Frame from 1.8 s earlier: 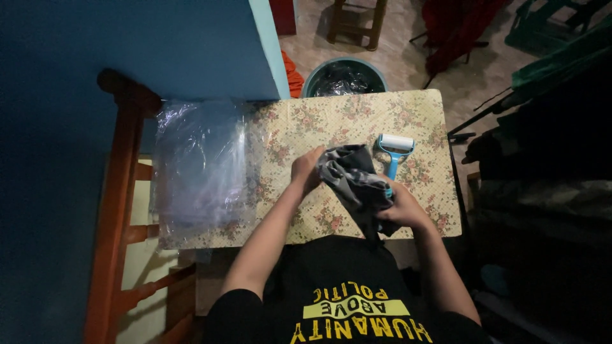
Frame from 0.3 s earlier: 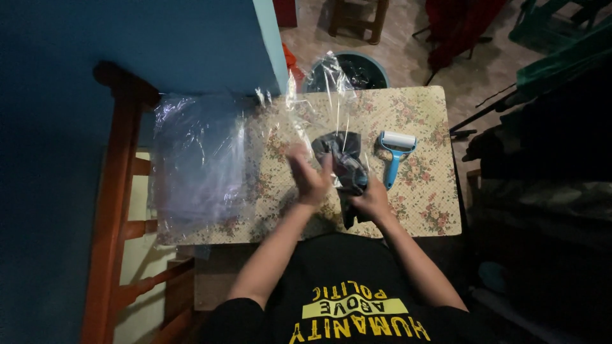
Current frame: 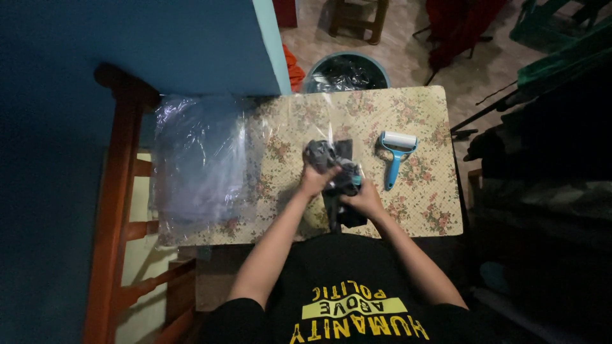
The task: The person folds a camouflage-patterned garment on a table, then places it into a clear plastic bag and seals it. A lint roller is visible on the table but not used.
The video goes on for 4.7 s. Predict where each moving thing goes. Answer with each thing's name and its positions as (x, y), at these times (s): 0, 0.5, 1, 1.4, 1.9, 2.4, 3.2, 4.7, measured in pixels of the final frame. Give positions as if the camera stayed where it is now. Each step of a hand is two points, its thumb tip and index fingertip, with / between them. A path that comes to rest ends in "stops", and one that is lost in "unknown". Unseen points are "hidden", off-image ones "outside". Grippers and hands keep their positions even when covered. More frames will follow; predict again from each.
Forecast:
gray camouflage garment: (337, 178) (338, 182) (330, 183) (332, 168) (327, 168) (319, 161) (326, 168) (317, 167)
clear plastic bag: (318, 143) (323, 151) (318, 155) (322, 155) (310, 149) (311, 151) (323, 162) (316, 161)
left hand: (349, 165)/(324, 147) (342, 171)/(318, 156) (333, 179)/(307, 161) (336, 180)/(328, 177) (338, 170)/(291, 143) (353, 170)/(351, 166) (332, 175)/(317, 171) (311, 174)/(295, 181)
right hand: (334, 204)/(340, 187) (339, 196)/(345, 179) (332, 220)/(347, 185) (341, 196)/(355, 161) (338, 201)/(346, 167) (329, 197)/(336, 184) (333, 196)/(340, 172) (333, 193)/(323, 175)

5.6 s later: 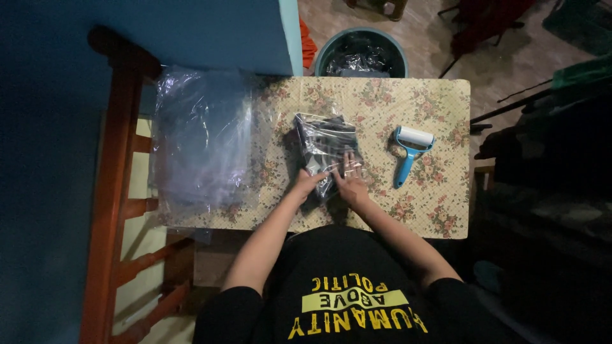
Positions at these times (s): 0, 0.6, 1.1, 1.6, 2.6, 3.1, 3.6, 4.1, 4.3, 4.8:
gray camouflage garment: (326, 151) (349, 134) (338, 153) (336, 150) (333, 158) (335, 158) (331, 155) (330, 158) (322, 162) (320, 164)
clear plastic bag: (326, 146) (349, 134) (338, 153) (336, 153) (333, 161) (335, 160) (331, 158) (330, 159) (322, 165) (320, 167)
left hand: (331, 173)/(314, 172) (340, 159)/(322, 141) (319, 156)/(299, 151) (331, 160)/(309, 152) (322, 170)/(300, 168) (331, 171)/(330, 142) (328, 167)/(323, 139) (310, 142)/(291, 149) (308, 153)/(292, 164) (305, 154)/(288, 167)
right hand: (338, 182)/(330, 165) (350, 182)/(349, 178) (353, 188)/(347, 176) (346, 173)/(342, 173) (361, 168)/(360, 167) (387, 159)/(362, 159) (340, 174)/(349, 166) (331, 186)/(308, 173) (321, 222)/(306, 189) (329, 193)/(324, 169)

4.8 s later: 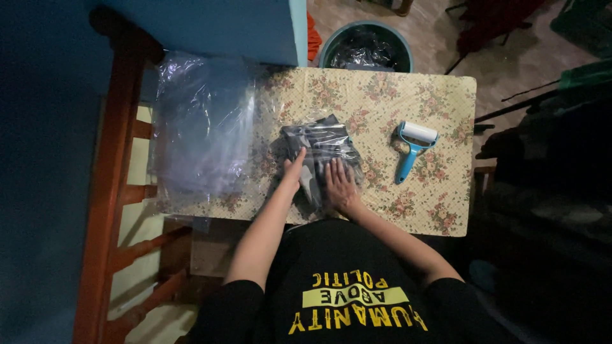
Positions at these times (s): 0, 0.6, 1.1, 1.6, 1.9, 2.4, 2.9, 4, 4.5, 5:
gray camouflage garment: (320, 158) (319, 159) (320, 156) (319, 154) (316, 156) (323, 157) (322, 157) (317, 152) (318, 148) (334, 151)
clear plastic bag: (320, 161) (321, 162) (321, 159) (320, 157) (319, 160) (324, 160) (325, 160) (318, 157) (322, 151) (335, 155)
left hand: (305, 147)/(288, 160) (299, 156)/(307, 162) (298, 147)/(286, 163) (300, 143)/(288, 159) (290, 151)/(303, 157) (298, 149)/(311, 157) (307, 165)/(302, 169) (304, 141)/(299, 151) (293, 131)/(303, 139) (312, 166)/(293, 153)
right hand: (328, 188)/(324, 163) (330, 184)/(325, 164) (341, 183)/(331, 157) (326, 187)/(331, 157) (351, 184)/(369, 170) (344, 161)/(354, 152) (348, 167)/(363, 167) (335, 190)/(326, 163) (338, 165)/(337, 150) (354, 169)/(356, 174)

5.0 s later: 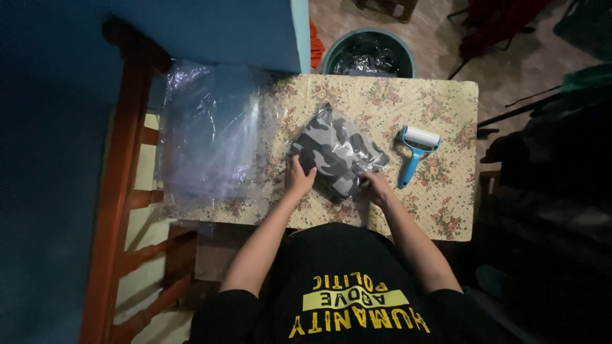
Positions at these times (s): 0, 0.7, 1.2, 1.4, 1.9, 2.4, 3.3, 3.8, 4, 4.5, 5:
gray camouflage garment: (337, 153) (326, 143) (327, 145) (324, 142) (321, 139) (322, 137) (333, 152) (328, 159) (324, 154) (328, 156) (344, 171)
clear plastic bag: (338, 157) (328, 148) (329, 151) (325, 148) (321, 144) (322, 141) (333, 150) (328, 160) (324, 156) (328, 155) (340, 161)
left hand: (315, 168)/(296, 156) (330, 165)/(297, 161) (322, 170)/(290, 149) (322, 169)/(323, 143) (322, 166)/(323, 142) (322, 169)/(320, 144) (313, 159)/(305, 143) (289, 151)/(298, 134) (299, 161)/(293, 135) (296, 138)/(295, 142) (291, 130)/(276, 127)
right hand: (357, 170)/(358, 176) (329, 173)/(333, 173) (345, 217)/(344, 213) (351, 174)/(356, 168) (322, 165)/(331, 140) (326, 167)/(332, 139) (356, 159)/(360, 144) (369, 148)/(368, 133) (357, 172)/(362, 128) (363, 147)/(358, 133) (382, 139)/(375, 142)

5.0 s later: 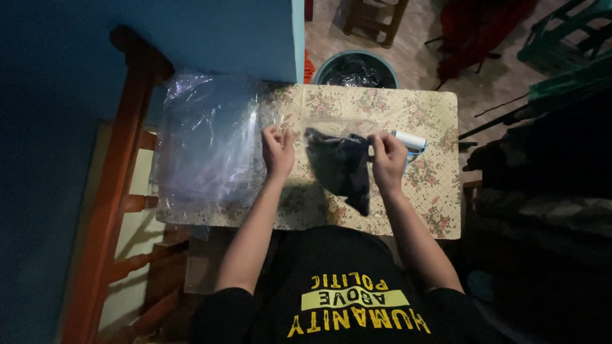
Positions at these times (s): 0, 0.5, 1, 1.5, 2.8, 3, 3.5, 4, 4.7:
clear plastic bag: (338, 158) (331, 158) (348, 158) (342, 158) (338, 163) (338, 161) (337, 163) (340, 170) (333, 166)
left hand: (291, 131)/(276, 128) (321, 163)/(309, 152) (321, 158)/(327, 155) (315, 151)/(316, 148) (308, 143)/(311, 146) (306, 145)/(310, 149) (301, 150)/(298, 136) (313, 143)/(324, 128) (312, 167)/(310, 153)
right hand: (376, 135)/(370, 138) (332, 171)/(325, 165) (369, 154)/(379, 131) (375, 142)/(369, 146) (376, 149)/(374, 149) (376, 148)/(376, 148) (371, 156)/(375, 149) (372, 161)/(367, 150) (354, 172)/(361, 170)

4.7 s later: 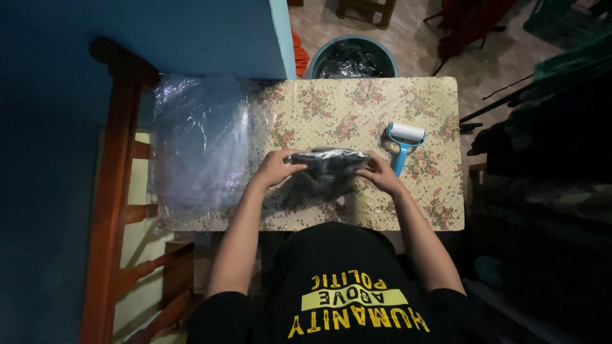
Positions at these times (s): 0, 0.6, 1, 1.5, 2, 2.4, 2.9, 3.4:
gray camouflage garment: (327, 167) (332, 147) (335, 153) (336, 151) (333, 152) (335, 150) (336, 154) (339, 160)
clear plastic bag: (327, 166) (332, 147) (335, 153) (336, 151) (333, 152) (335, 150) (336, 154) (339, 160)
left hand: (306, 168)/(304, 153) (301, 165)/(310, 171) (310, 179)/(285, 169) (329, 170)/(317, 150) (329, 168)/(316, 151) (328, 167)/(316, 149) (311, 169)/(300, 158) (317, 158)/(306, 161)
right hand: (349, 171)/(357, 168) (345, 135)/(345, 114) (340, 163)/(358, 137) (338, 161)/(356, 137) (336, 162)/(355, 138) (337, 160)/(355, 137) (357, 157)/(377, 144) (359, 162)/(367, 151)

